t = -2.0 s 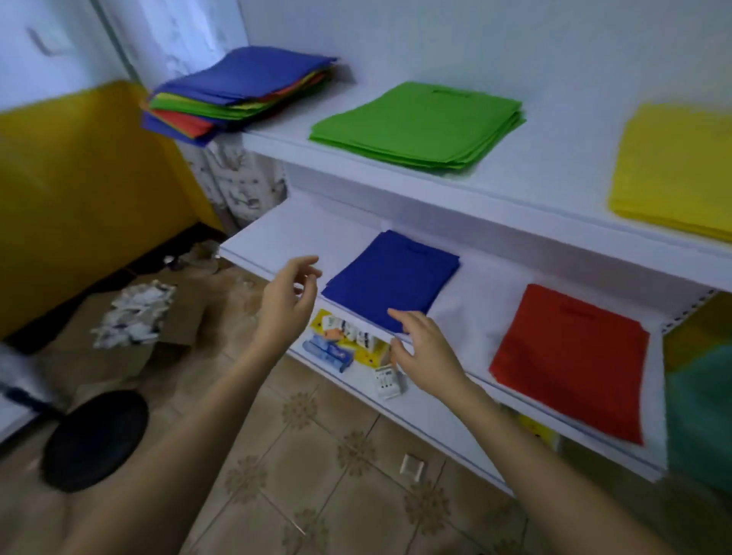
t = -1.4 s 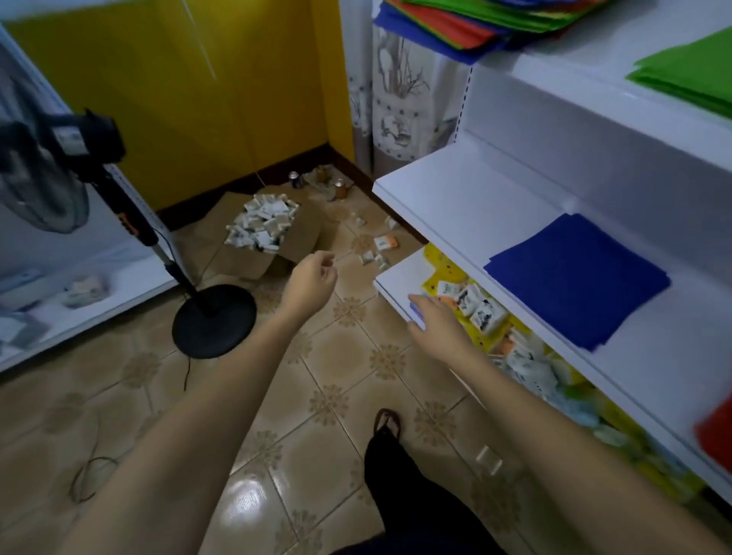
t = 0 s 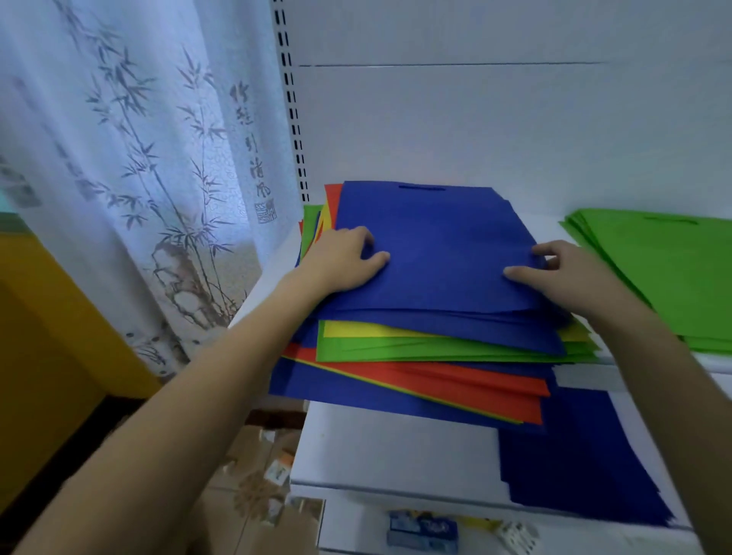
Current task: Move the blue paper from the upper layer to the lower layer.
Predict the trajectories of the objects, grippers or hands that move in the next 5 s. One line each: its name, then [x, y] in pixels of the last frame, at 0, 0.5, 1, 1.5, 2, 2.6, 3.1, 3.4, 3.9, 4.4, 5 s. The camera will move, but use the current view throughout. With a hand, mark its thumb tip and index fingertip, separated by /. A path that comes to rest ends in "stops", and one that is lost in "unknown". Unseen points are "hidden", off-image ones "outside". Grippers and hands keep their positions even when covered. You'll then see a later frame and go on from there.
blue bag: [429, 246] [454, 269] [492, 291] [504, 305] [543, 332] outside outside [598, 457] [588, 447] stops
left hand: [386, 249]/[369, 238] [387, 256]/[372, 227] [380, 252]/[373, 229] [415, 237]/[387, 211] [452, 217]/[465, 183] outside [556, 497]/[547, 465] [516, 412]/[518, 392] [525, 444]/[513, 420] [694, 535]/[689, 485] [411, 304]/[426, 272]
right hand: [502, 266]/[526, 247] [537, 302]/[550, 258] [587, 317]/[587, 275] [618, 334]/[612, 300] [686, 410]/[706, 359] outside outside [672, 499]/[660, 469] [668, 530]/[660, 498] outside [665, 375]/[640, 329]

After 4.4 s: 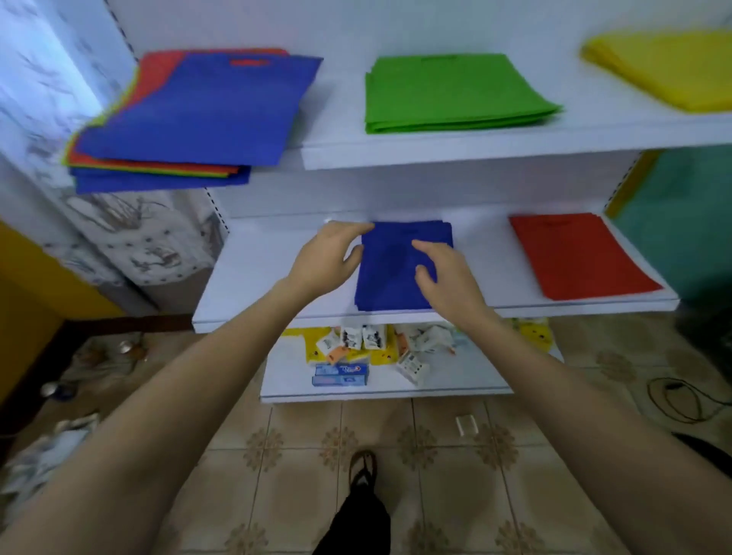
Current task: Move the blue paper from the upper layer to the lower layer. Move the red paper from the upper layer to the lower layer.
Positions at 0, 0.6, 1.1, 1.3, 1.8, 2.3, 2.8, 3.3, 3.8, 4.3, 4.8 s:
blue bag: [212, 109] [212, 109] [229, 119] [231, 121] [236, 109] [399, 335] [410, 318] [408, 261] [409, 267] stops
left hand: [359, 241]/[368, 219] [125, 93]/[141, 74] [190, 90]/[168, 67] [194, 94]/[175, 64] [183, 62]/[157, 10] [355, 310]/[351, 280] [365, 300]/[366, 280] [371, 257]/[368, 248] [359, 289]/[355, 277] [302, 259]/[316, 239] [98, 83]/[112, 62]
right hand: [419, 265]/[414, 239] [279, 116]/[285, 97] [260, 132]/[293, 101] [263, 133]/[290, 99] [308, 148]/[318, 107] [465, 392]/[461, 361] [469, 358]/[467, 340] [456, 290]/[459, 278] [442, 341]/[442, 322] [367, 313]/[357, 282] [278, 80]/[272, 56]

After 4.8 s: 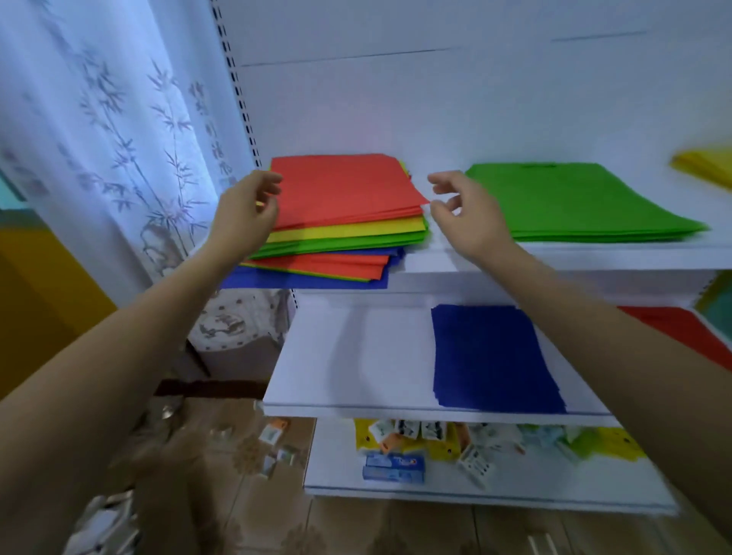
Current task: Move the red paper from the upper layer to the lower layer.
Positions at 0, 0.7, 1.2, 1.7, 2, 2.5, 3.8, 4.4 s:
red bag: [341, 188] [342, 192] [349, 192] [380, 212] [370, 214] [384, 218] outside [709, 365]
left hand: [268, 198]/[279, 180] [297, 195]/[286, 182] [303, 192]/[290, 179] [301, 181]/[292, 167] [327, 175]/[303, 164] [341, 169]/[342, 134] [675, 443]/[680, 422] [647, 340]/[639, 325]
right hand: [436, 201]/[427, 179] [397, 186]/[411, 174] [412, 197]/[418, 180] [443, 214]/[441, 193] [431, 213]/[438, 201] [455, 243]/[456, 200] outside outside

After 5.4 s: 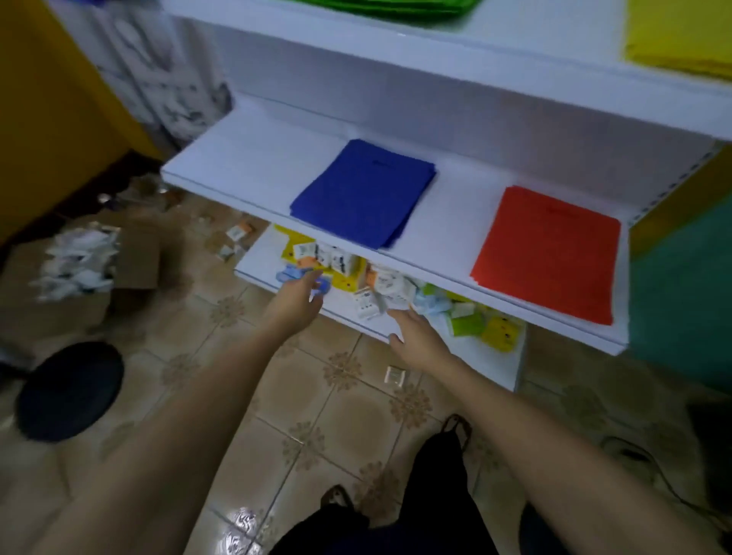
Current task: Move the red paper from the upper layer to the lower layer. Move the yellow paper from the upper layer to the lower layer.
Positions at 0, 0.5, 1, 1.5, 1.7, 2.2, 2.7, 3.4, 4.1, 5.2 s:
red bag: outside outside outside outside outside outside outside [370, 320] [529, 278] [546, 247]
left hand: [320, 292]/[318, 269] outside/[2, 90] outside outside outside outside outside [336, 246]/[361, 228] [476, 235]/[490, 222] [365, 248]/[368, 227]
right hand: [390, 332]/[389, 306] [100, 205]/[80, 174] outside outside outside outside outside [379, 406]/[407, 384] [586, 343]/[593, 322] [423, 287]/[424, 262]

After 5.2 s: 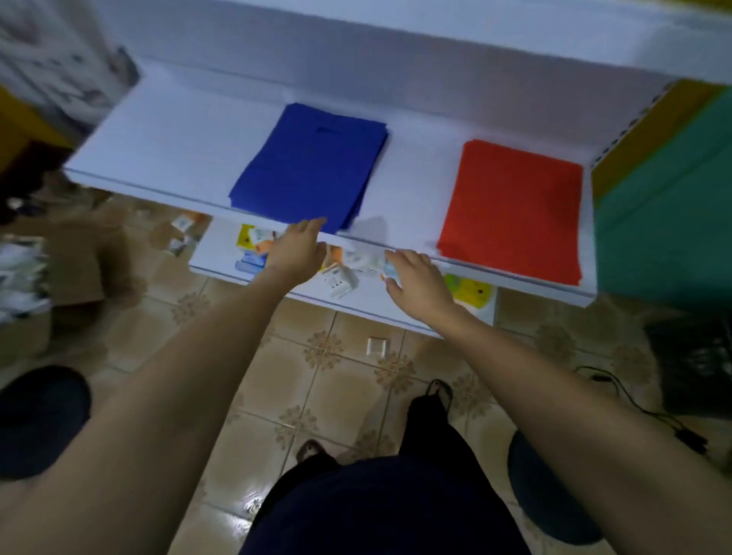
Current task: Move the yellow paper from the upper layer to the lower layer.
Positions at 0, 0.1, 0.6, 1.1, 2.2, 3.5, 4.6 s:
yellow bags: outside outside outside outside outside outside [247, 58]
left hand: [320, 241]/[319, 215] [248, 261]/[249, 233] outside outside outside outside outside
right hand: [389, 276]/[387, 247] [326, 286]/[325, 257] outside outside outside outside [355, 242]/[400, 173]

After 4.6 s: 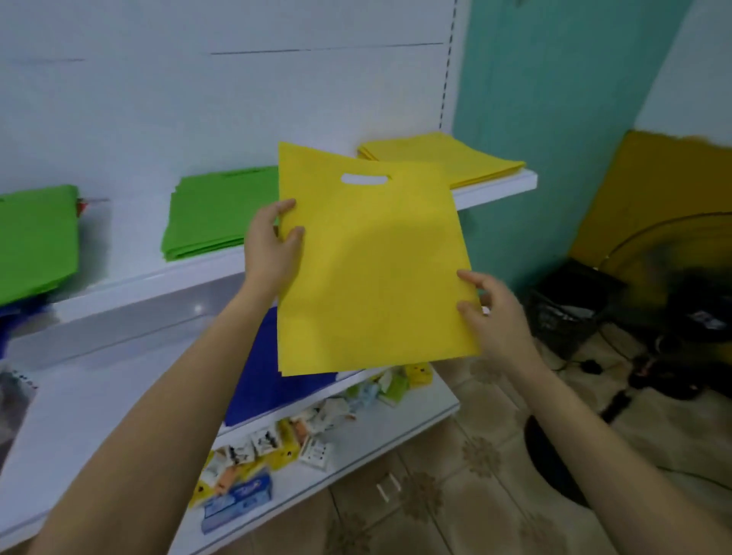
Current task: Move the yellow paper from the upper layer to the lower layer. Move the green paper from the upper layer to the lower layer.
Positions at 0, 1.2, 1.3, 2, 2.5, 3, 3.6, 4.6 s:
yellow bags: [372, 266] [397, 192] [394, 195] [403, 164] stops
green bags: [34, 240] [34, 240] [34, 240] [34, 240] [34, 240] [34, 240] outside [19, 283]
left hand: [298, 227]/[291, 201] [381, 151]/[369, 140] [381, 158]/[369, 148] [328, 167]/[311, 154] [90, 532]/[44, 529] outside outside outside
right hand: [461, 299]/[456, 269] [486, 156]/[476, 143] [485, 159]/[476, 148] [401, 208]/[378, 196] [258, 427]/[215, 406] outside [40, 241]/[56, 218] [70, 262]/[88, 228]

